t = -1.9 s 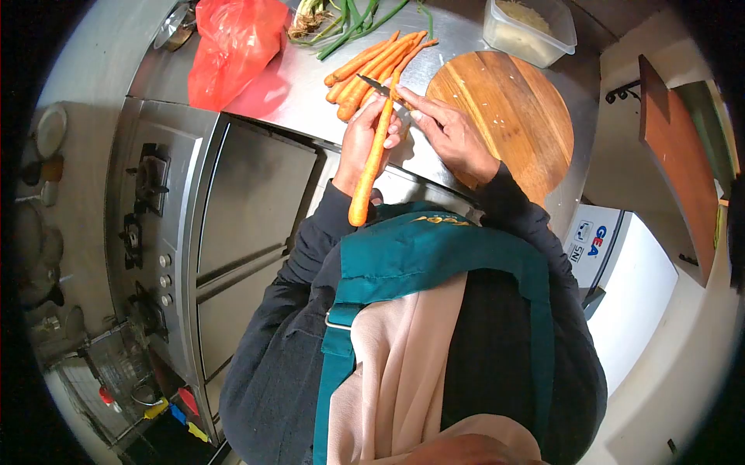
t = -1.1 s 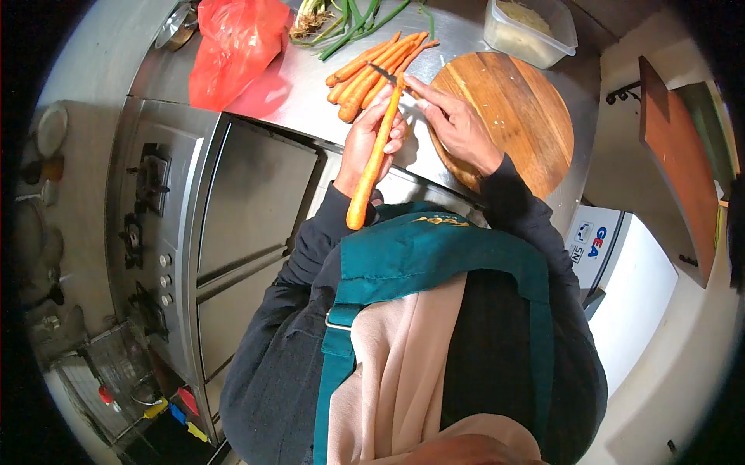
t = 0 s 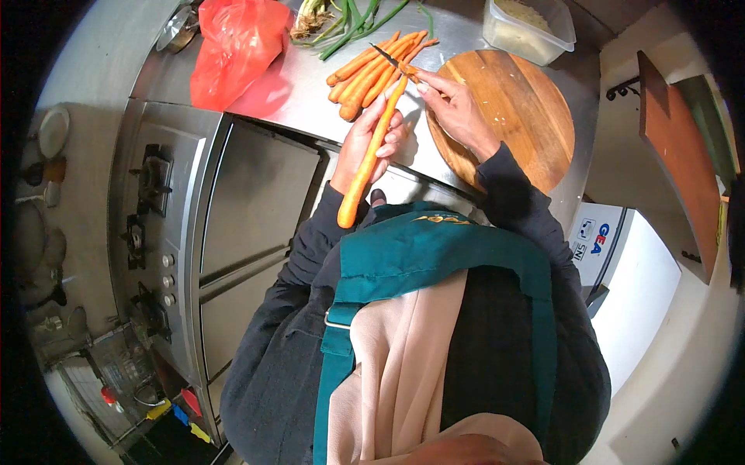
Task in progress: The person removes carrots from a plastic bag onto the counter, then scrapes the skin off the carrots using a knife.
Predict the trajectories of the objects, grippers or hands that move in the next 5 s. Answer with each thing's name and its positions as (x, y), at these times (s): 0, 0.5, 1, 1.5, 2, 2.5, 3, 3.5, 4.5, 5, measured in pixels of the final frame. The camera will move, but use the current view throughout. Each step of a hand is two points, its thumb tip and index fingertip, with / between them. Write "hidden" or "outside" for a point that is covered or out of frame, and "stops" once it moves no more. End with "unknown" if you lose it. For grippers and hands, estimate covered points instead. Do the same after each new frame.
long orange carrot: (372, 153) (371, 144) (370, 147) (373, 152) (373, 147) (369, 148) (369, 147) (369, 155) (351, 170) (347, 69)
small kitchen knife: (405, 70) (383, 112) (395, 88) (410, 83) (391, 106) (400, 92) (403, 88) (396, 88) (417, 111) (422, 106)
left hand: (380, 102)/(399, 90) (370, 88)/(382, 91) (372, 94)/(385, 93) (380, 102)/(392, 95) (373, 93)/(385, 94) (375, 97)/(390, 94) (379, 93)/(391, 92) (379, 103)/(393, 106) (382, 124)/(383, 128) (267, 62)/(337, 47)
right hand: (423, 91)/(413, 68) (411, 133)/(391, 107) (417, 108)/(401, 84) (427, 101)/(415, 79) (417, 128)/(403, 101) (425, 112)/(410, 85) (427, 109)/(413, 83) (416, 107)/(411, 79) (401, 113)/(401, 121) (403, 105)/(403, 116)

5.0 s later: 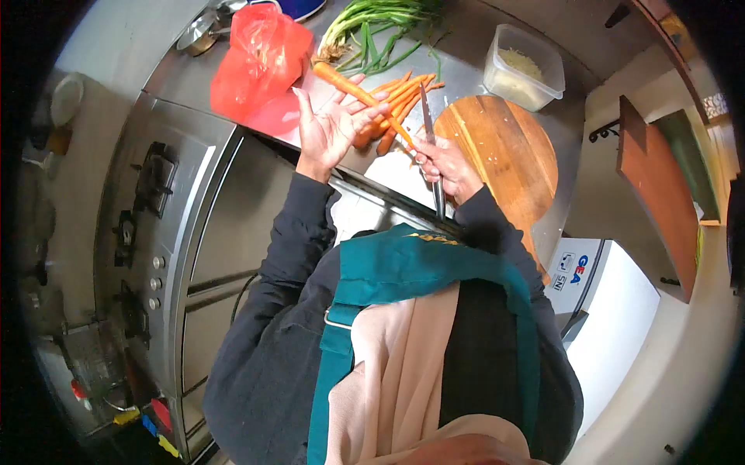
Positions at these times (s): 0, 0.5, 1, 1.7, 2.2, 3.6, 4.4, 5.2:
long orange carrot: (370, 101) (369, 110) (382, 119) (389, 119) (388, 120) (436, 155) (462, 166) (459, 184)
small kitchen knife: (431, 142) (399, 130) (376, 134) (389, 122) (392, 112) hidden hidden hidden
left hand: (307, 83)/(368, 81) (376, 72)/(389, 82) (388, 76)/(396, 99) (393, 72)/(402, 92) (393, 79)/(402, 90) (454, 116)/(463, 114) (482, 128)/(492, 132) (480, 144)/(483, 140)
right hand: (415, 140)/(414, 150) (406, 144)/(407, 118) (393, 161)/(385, 132) (405, 147)/(397, 120) (408, 137)/(400, 110) (507, 159)/(491, 136) (520, 172)/(512, 148) (494, 147)/(480, 142)

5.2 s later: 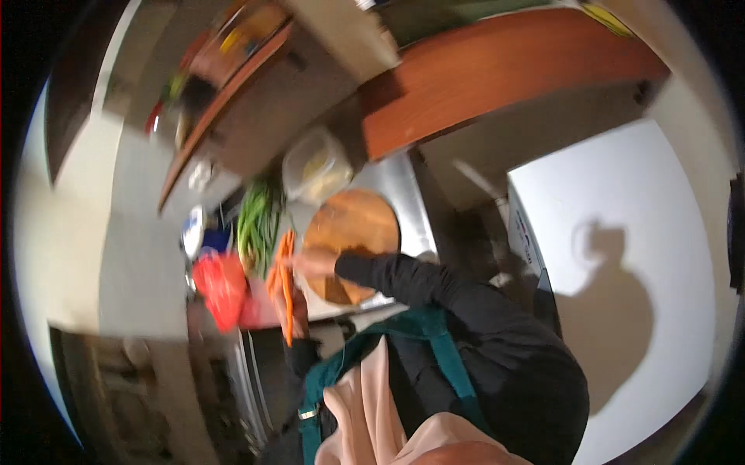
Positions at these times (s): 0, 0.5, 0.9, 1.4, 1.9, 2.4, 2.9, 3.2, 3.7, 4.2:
long orange carrot: (289, 305) (314, 305) (296, 289) (276, 295) (265, 310) (264, 313) (264, 313) (259, 313) (262, 312) (273, 309)
small kitchen knife: hidden (289, 263) (292, 274) (293, 264) (263, 290) (261, 294) (257, 292) (250, 283) (253, 278) (271, 272)
left hand: (280, 277)/(283, 271) (300, 287)/(309, 289) (284, 274)/(290, 277) (267, 278)/(272, 280) (259, 292)/(263, 295) (257, 295)/(261, 296) (255, 294)/(260, 295) (249, 294)/(254, 292) (250, 292)/(257, 287) (261, 289)/(268, 286)
right hand: (291, 268)/(290, 270) (288, 265)/(285, 262) (283, 269)/(289, 275) (288, 267)/(297, 269) (265, 295)/(261, 269) (262, 297)/(257, 276) (258, 298)/(256, 274) (252, 290)/(251, 275) (256, 284)/(254, 271) (273, 278)/(273, 268)

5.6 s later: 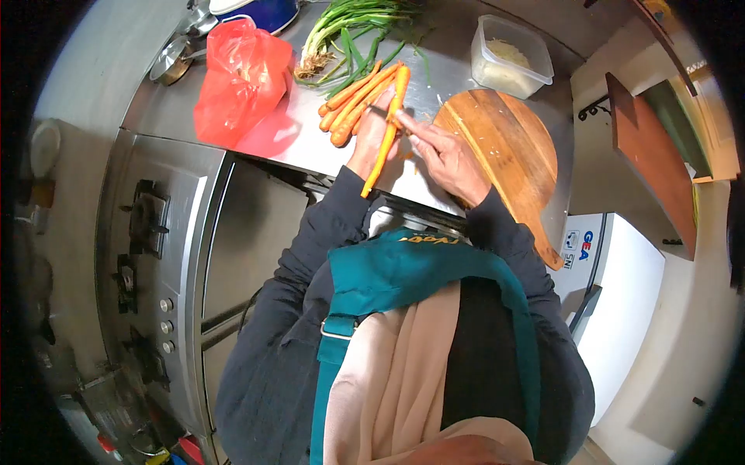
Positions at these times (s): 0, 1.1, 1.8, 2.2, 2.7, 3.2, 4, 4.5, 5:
long orange carrot: (390, 133) (382, 141) (390, 145) (389, 153) (389, 166) (369, 143) (392, 134) (392, 135) (395, 139)
small kitchen knife: (398, 124) (400, 111) (415, 98) (416, 103) (424, 100) (421, 132) (396, 131) stops
left hand: (391, 89)/(400, 96) (380, 97)/(391, 104) (394, 101)/(402, 117) (394, 111)/(402, 121) (398, 129)/(409, 137) (361, 103)/(373, 110) (384, 82)/(395, 93) (386, 82)/(396, 91) (392, 88)/(400, 94)
right hand: (418, 139)/(405, 115) (412, 125)/(402, 101) (430, 116)/(420, 93) (428, 117)/(418, 95) (431, 113)/(424, 99) (426, 131)/(414, 115) (419, 155)/(404, 128) (421, 157)/(405, 129) (427, 153)/(410, 125)

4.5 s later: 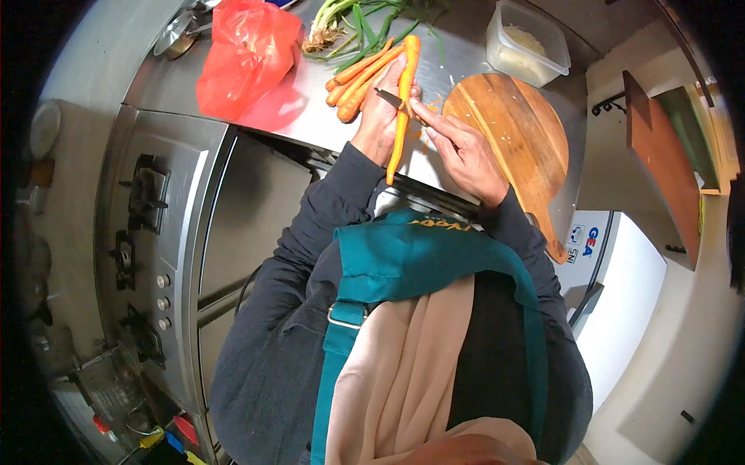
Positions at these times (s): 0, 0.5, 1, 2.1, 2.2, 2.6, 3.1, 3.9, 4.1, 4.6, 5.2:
long orange carrot: (403, 112) (406, 116) (402, 116) (399, 128) (400, 134) (394, 139) (391, 143) (399, 103) (411, 100) (417, 106) (418, 108)
small kitchen knife: (407, 109) (411, 108) (414, 105) (426, 82) (429, 79) (426, 87) (430, 86) (416, 118) (425, 104) (431, 102) (431, 90)
left hand: (399, 57)/(409, 67) (405, 63)/(413, 69) (400, 62)/(411, 66) (399, 78)/(411, 87) (404, 86)/(414, 93) (402, 93)/(410, 103) (405, 98)/(415, 103) (399, 57)/(409, 73) (405, 51)/(416, 67) (409, 54)/(420, 68) (409, 56)/(418, 60)
right hand: (432, 135)/(417, 105) (439, 131)/(422, 101) (436, 127)/(422, 97) (436, 101)/(427, 72) (440, 99)/(436, 67) (430, 104)/(435, 69) (434, 99)/(431, 80) (440, 140)/(421, 114) (449, 127)/(433, 101) (455, 120)/(438, 97) (452, 108)/(435, 83)

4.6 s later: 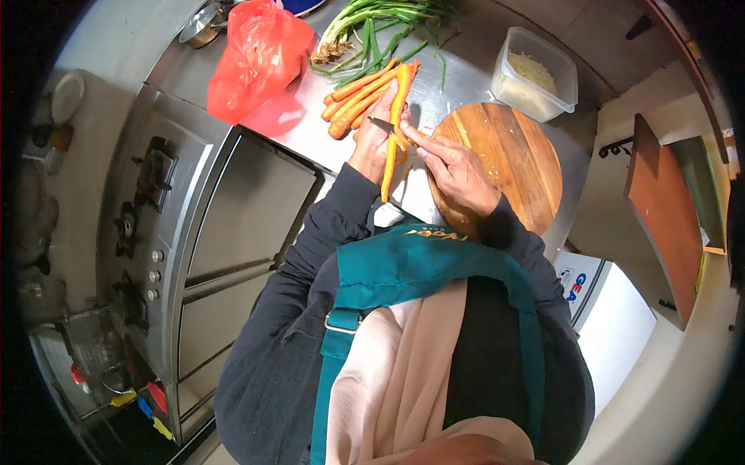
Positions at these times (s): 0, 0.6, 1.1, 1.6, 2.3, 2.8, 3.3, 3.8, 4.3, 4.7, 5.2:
long orange carrot: (393, 134) (394, 137) (395, 145) (395, 151) (395, 155) (394, 156) (393, 155) (395, 157) (384, 140) (392, 121) (399, 132)
small kitchen knife: (402, 134) (405, 121) (420, 105) (420, 114) (424, 101) (426, 97) (425, 96) (423, 93) (415, 120) (400, 146) (408, 131)
left hand: (391, 81)/(402, 96) (390, 84)/(400, 88) (397, 96)/(406, 105) (399, 104)/(406, 115) (405, 108)/(414, 117) (406, 110)/(416, 116) (405, 111)/(415, 115) (409, 112)/(421, 119) (389, 98)/(403, 103) (391, 71)/(404, 80) (396, 79)/(408, 92)
right hand: (425, 154)/(408, 129) (425, 140)/(408, 114) (434, 121)/(424, 91) (427, 128)/(433, 93) (427, 113)/(430, 88) (430, 108)/(429, 88) (431, 106)/(429, 91) (433, 105)/(432, 101) (429, 132)/(422, 106) (422, 169)/(405, 142) (427, 152)/(411, 126)

